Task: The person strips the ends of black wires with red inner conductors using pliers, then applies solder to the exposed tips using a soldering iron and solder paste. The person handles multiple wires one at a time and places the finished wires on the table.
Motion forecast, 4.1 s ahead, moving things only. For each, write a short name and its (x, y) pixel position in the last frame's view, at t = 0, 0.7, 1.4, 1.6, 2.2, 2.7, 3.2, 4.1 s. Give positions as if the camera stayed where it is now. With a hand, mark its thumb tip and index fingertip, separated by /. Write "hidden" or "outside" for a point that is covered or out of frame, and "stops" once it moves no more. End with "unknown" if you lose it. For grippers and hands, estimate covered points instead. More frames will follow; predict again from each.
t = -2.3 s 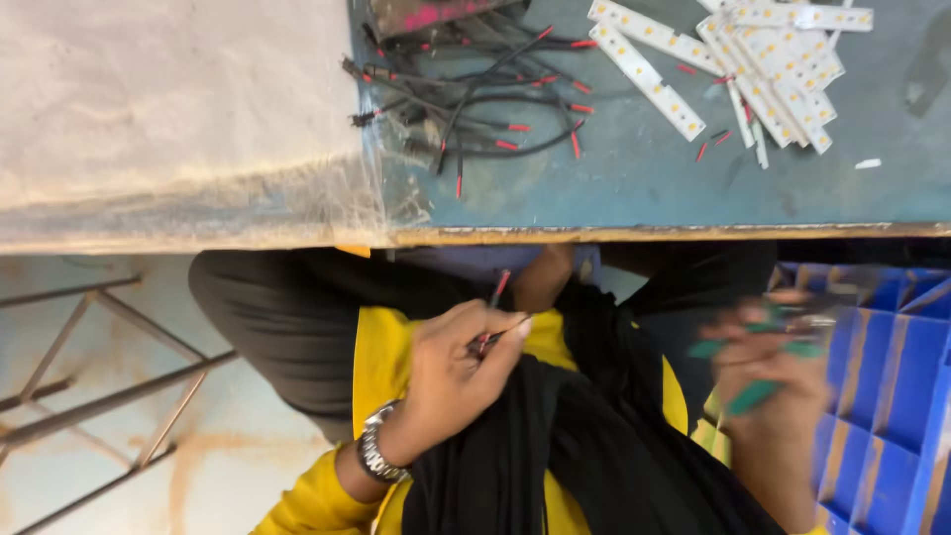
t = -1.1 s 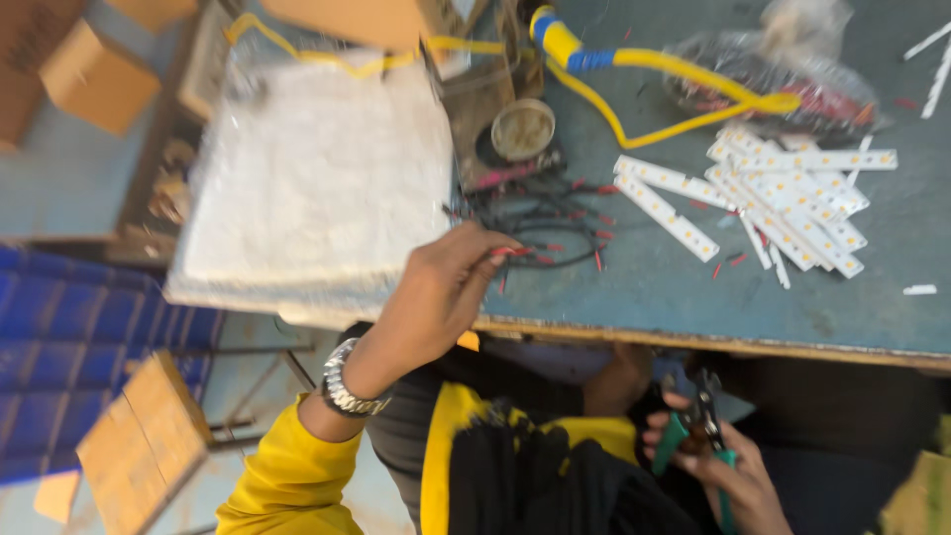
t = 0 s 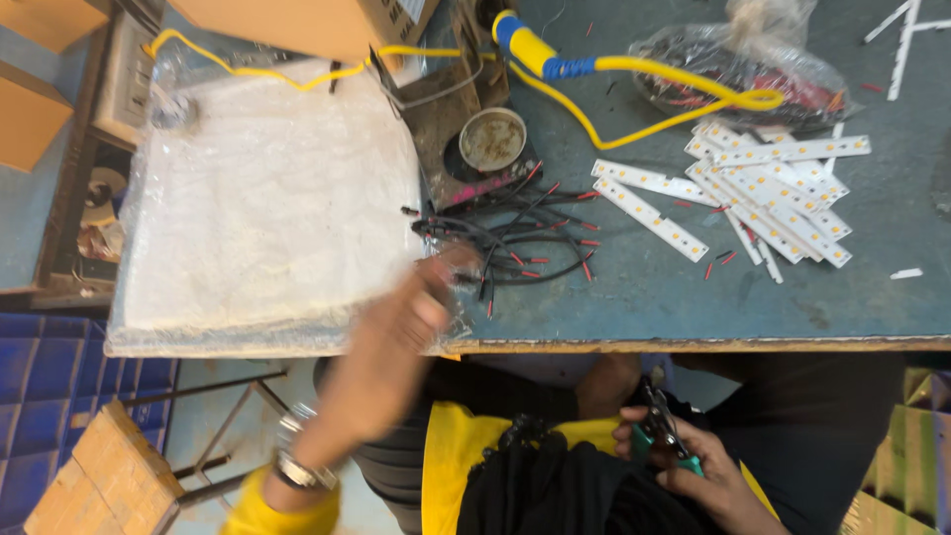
green-handled wire stripper pliers: (660, 431) (670, 461) (663, 471) (683, 453) (633, 441) (634, 441) (635, 443) (779, 466)
black wire with red tips: (453, 279) (563, 410) (563, 409) (565, 416) (566, 415) (566, 415) (569, 420) (543, 432)
left hand: (436, 300)/(460, 261) (582, 410)/(594, 393) (579, 412)/(581, 414) (588, 409)/(588, 408) (593, 407)/(593, 411) (598, 408)/(598, 405) (599, 410)/(601, 410) (585, 423)/(583, 420)
right hand: (666, 481)/(630, 417) (656, 484)/(625, 430) (653, 489)/(621, 438) (655, 491)/(633, 431) (631, 497)/(606, 418) (640, 477)/(610, 428) (637, 475)/(619, 443) (766, 524)/(740, 433)

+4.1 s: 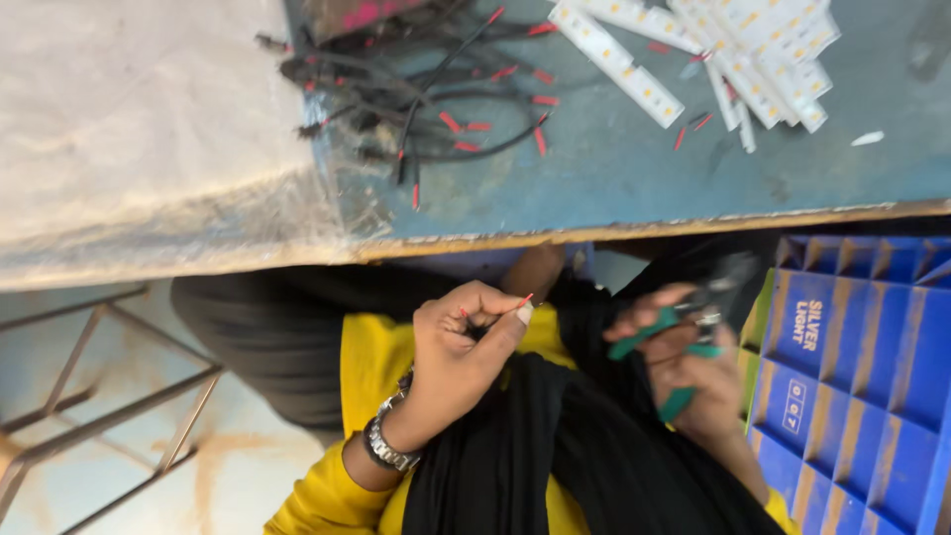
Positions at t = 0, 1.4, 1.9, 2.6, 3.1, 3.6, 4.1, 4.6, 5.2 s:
green-handled wire stripper pliers: (695, 324) (576, 348) (580, 348) (585, 346) (602, 360) (750, 313) (623, 299) (609, 301) (628, 338)
black wire with red tips: (478, 322) (506, 339) (510, 339) (515, 340) (512, 352) (511, 341) (498, 324) (411, 6) (370, 70)
left hand: (523, 308)/(520, 305) (530, 339)/(540, 308) (534, 343)/(545, 311) (543, 337)/(553, 308) (555, 348)/(562, 332) (545, 319)/(547, 310) (540, 315)/(536, 311) (419, 34)/(415, 40) (525, 287)/(524, 276)
right hand: (679, 373)/(664, 299) (589, 385)/(554, 323) (589, 382)/(556, 332) (595, 381)/(577, 356) (610, 401)/(592, 357) (754, 342)/(742, 271) (640, 298)/(608, 274) (625, 304)/(595, 275) (610, 367)/(593, 318)

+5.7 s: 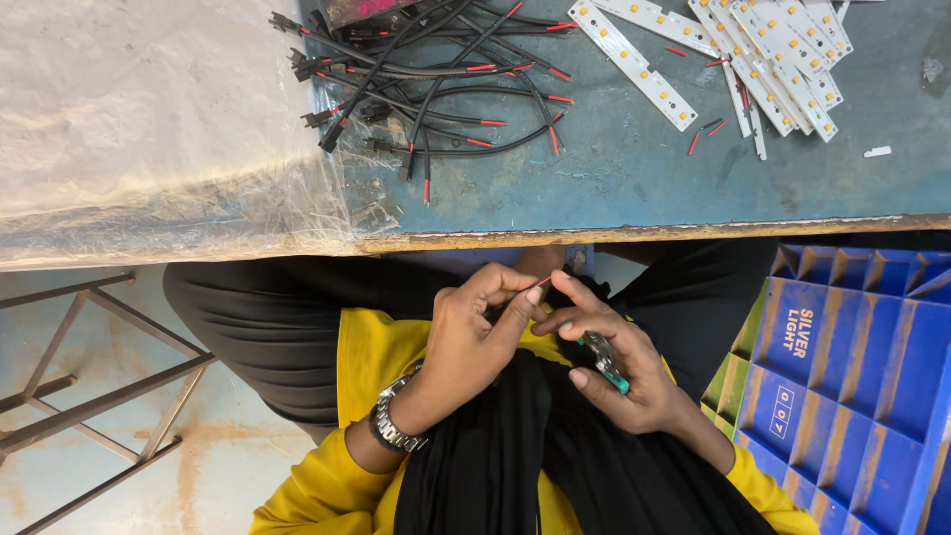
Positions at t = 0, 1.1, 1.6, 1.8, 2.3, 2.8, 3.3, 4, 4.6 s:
green-handled wire stripper pliers: (600, 354) (568, 319) (570, 318) (569, 316) (573, 315) (799, 310) (589, 346) (574, 341) (566, 340)
black wire with red tips: (505, 302) (512, 306) (512, 305) (511, 303) (513, 303) (445, 316) (490, 315) (497, 323) (482, 321)
left hand: (533, 293)/(532, 287) (548, 284)/(545, 279) (546, 286)/(545, 278) (543, 284)/(545, 277) (547, 285)/(548, 278) (482, 297)/(485, 292) (521, 298)/(523, 293) (531, 308)/(533, 298) (539, 320)/(535, 295)
right hand: (575, 372)/(564, 332) (565, 351)/(548, 299) (567, 349)/(552, 312) (565, 346)/(550, 306) (567, 356)/(557, 316) (743, 336)/(762, 263) (601, 398)/(555, 335) (581, 393)/(541, 334) (574, 391)/(536, 329)

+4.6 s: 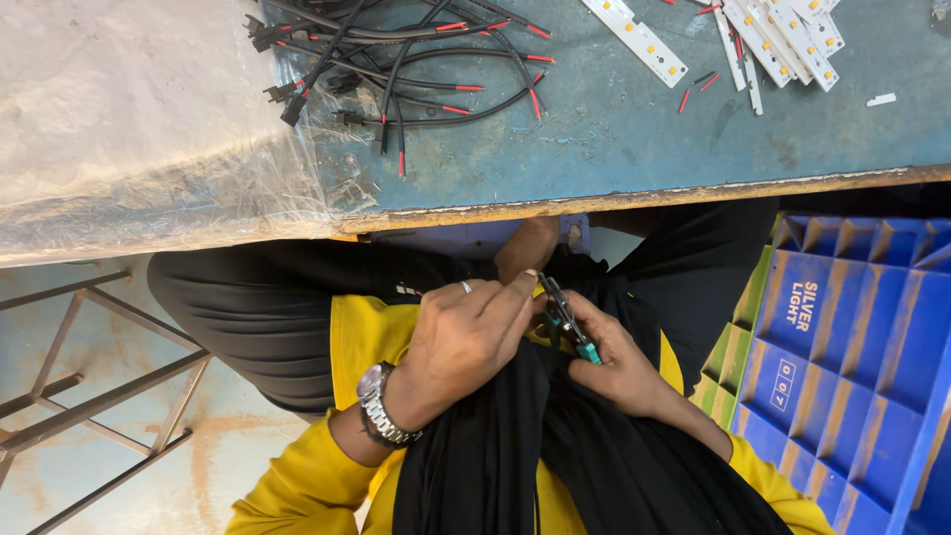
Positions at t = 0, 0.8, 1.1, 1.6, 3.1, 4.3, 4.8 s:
green-handled wire stripper pliers: (565, 317) (567, 313) (568, 312) (590, 327) (707, 312) outside outside
black wire with red tips: (475, 300) (476, 294) (475, 291) (495, 297) hidden hidden hidden
left hand: (535, 297)/(530, 271) (530, 300)/(529, 276) (531, 295)/(530, 275) (547, 313)/(552, 292) unknown
right hand: (575, 367)/(534, 307) (571, 353)/(547, 302) (576, 349)/(554, 307) (587, 365)/(574, 320) (735, 314)/(656, 266) (443, 208)/(455, 52) (484, 192)/(529, 27)

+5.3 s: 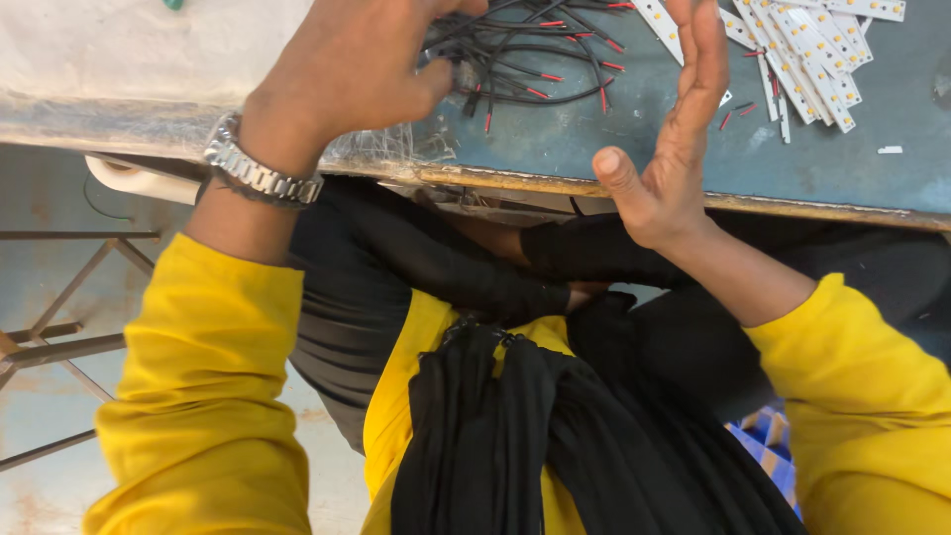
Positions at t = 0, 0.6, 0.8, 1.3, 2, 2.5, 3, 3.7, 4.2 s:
bunch of black wires with red tips: hidden hidden hidden hidden (518, 77) (501, 66) (498, 216) (561, 245) (565, 242)
right hand: (594, 157)/(705, 29) (519, 163)/(511, 118) (493, 140)/(483, 111) (539, 126)/(541, 105) (566, 91)/(571, 70) (570, 86)/(575, 64) (579, 198)/(583, 145) (591, 234)/(564, 212) (591, 240)/(564, 220)

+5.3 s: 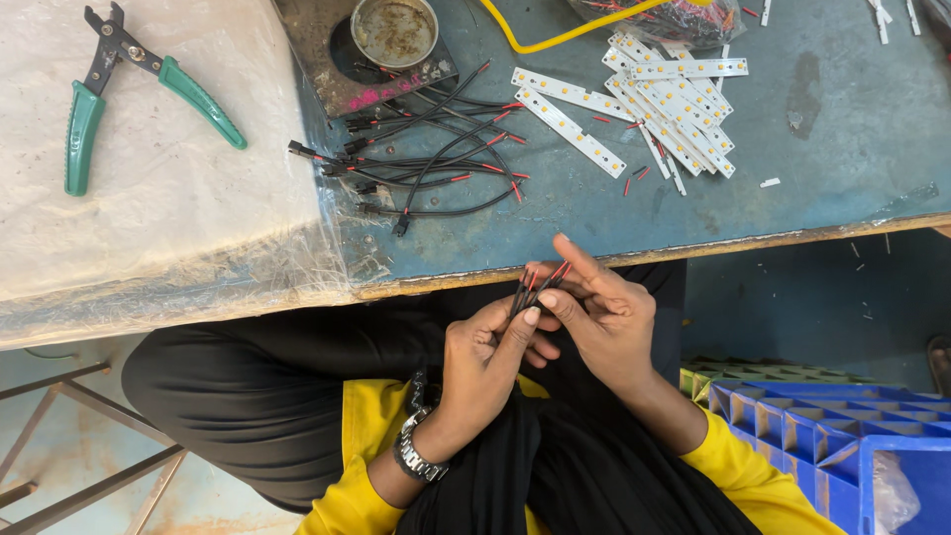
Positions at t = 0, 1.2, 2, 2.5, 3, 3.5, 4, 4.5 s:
bunch of black wires with red tips: (519, 312) (538, 312) (533, 321) (535, 325) (539, 332) (535, 339) (532, 341) (570, 333)
left hand: (532, 312)/(549, 296) (558, 302)/(569, 282) (547, 319)/(559, 300) (549, 321)/(568, 305) (546, 322)/(568, 310) (541, 327)/(552, 329) (542, 324)/(548, 337) (586, 325)/(610, 342)
right hand: (550, 296)/(563, 239) (584, 277)/(587, 234) (572, 294)/(579, 230) (564, 296)/(566, 238) (563, 296)/(568, 240) (562, 294)/(566, 238) (561, 297)/(567, 235) (625, 301)/(644, 240)

